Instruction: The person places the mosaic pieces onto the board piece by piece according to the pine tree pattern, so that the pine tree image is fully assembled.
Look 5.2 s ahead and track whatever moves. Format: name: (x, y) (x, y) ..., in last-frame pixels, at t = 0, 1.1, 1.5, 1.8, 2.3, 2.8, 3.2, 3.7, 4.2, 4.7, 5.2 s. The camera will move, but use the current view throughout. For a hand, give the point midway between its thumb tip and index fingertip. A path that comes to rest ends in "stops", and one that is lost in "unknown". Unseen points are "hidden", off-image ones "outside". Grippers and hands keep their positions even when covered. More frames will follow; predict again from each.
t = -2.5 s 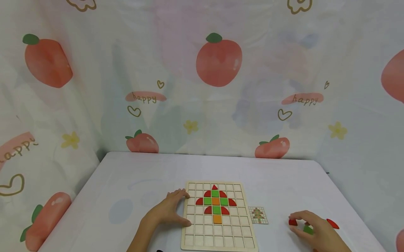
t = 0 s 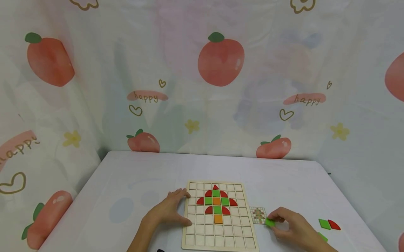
green square tile: (270, 223) (231, 222) (227, 220) stops
right hand: (275, 224) (238, 224) (234, 224) (237, 224) (257, 224) (272, 225) (286, 228) (304, 231) (319, 237) (322, 237) (320, 233)

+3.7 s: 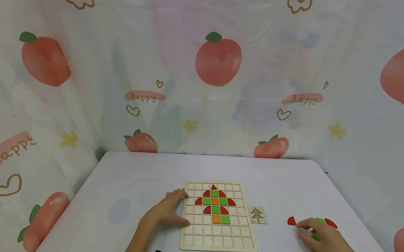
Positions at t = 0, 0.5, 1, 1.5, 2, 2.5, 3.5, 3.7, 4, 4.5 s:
green square tile: (317, 237) (317, 237) (319, 237) (316, 234) (296, 227) (277, 221) (248, 218) (243, 217) (233, 217) (218, 219)
right hand: (302, 229) (316, 235) (319, 236) (317, 232) (299, 227) (281, 222) (252, 217) (246, 216) (237, 217) (223, 220)

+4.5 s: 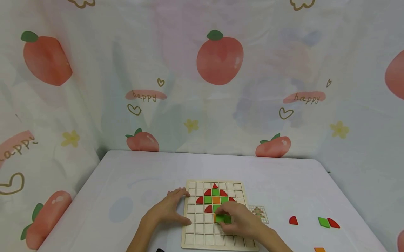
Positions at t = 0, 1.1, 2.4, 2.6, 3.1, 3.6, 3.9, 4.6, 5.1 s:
green square tile: (219, 218) (208, 218) stops
red quarter-circle tile: (294, 220) (294, 220) (294, 220) (294, 220) (294, 220) (294, 220) (294, 220) (292, 220) (279, 220)
right hand: (224, 219) (215, 220) (252, 221) (258, 221) (272, 219) (282, 220) (290, 221) (294, 220) (282, 218)

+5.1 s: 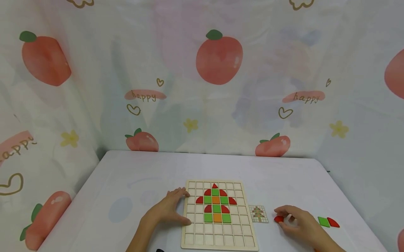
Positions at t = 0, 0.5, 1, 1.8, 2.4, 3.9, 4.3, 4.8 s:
red quarter-circle tile: (279, 219) (263, 218) (244, 218) (214, 219) (199, 219) stops
right hand: (282, 218) (266, 216) (249, 217) (220, 220) (207, 219) (230, 221) (245, 220) (262, 217)

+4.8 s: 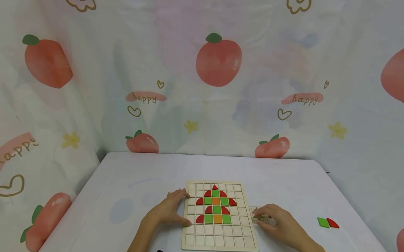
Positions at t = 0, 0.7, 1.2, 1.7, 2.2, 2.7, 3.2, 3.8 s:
red quarter-circle tile: (333, 223) (333, 223) (333, 223) (333, 223) (332, 223) (333, 223) (332, 223) (317, 219)
right hand: (262, 218) (288, 214) (306, 214) (324, 214) (333, 223) (333, 224) (333, 221) (317, 219)

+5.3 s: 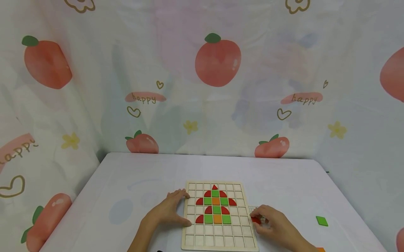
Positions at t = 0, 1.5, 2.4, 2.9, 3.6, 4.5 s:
red quarter-circle tile: (256, 220) (235, 220) stops
right hand: (258, 220) (242, 221) (269, 220) (288, 218) (312, 218) (323, 220)

